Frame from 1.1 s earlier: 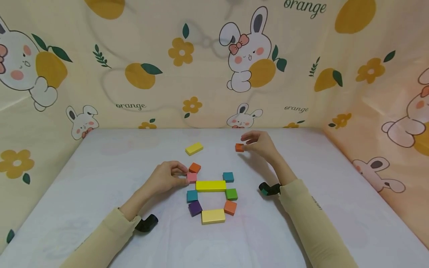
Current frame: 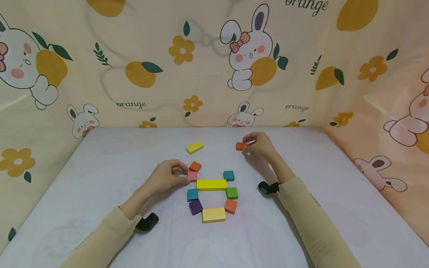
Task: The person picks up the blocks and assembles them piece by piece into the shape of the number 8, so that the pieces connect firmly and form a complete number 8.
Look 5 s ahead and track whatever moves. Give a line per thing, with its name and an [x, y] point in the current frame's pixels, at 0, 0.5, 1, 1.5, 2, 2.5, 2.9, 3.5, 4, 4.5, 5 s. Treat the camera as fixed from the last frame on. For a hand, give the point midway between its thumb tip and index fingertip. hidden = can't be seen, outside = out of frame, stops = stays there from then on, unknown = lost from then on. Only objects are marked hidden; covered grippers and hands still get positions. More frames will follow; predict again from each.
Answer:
small orange square block: [240, 147] [239, 147] [237, 148] [226, 156] [224, 165] stops
right hand: [247, 145] [246, 146] [244, 147] [233, 154] [231, 163] [231, 164] [230, 164] [230, 152] [208, 143] [203, 145] [201, 144]

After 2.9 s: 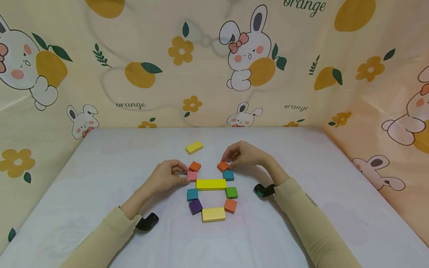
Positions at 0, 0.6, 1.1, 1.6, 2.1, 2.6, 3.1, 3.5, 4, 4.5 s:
pale yellow rectangular block: [194, 147] [194, 147] [194, 147] [194, 147] [194, 147] [194, 149] [199, 149] [205, 149] [210, 157] [209, 161]
right hand: [230, 164] [229, 152] [207, 144] [202, 145] [201, 144] [202, 147] [206, 147] [212, 148] [217, 156] [216, 159]

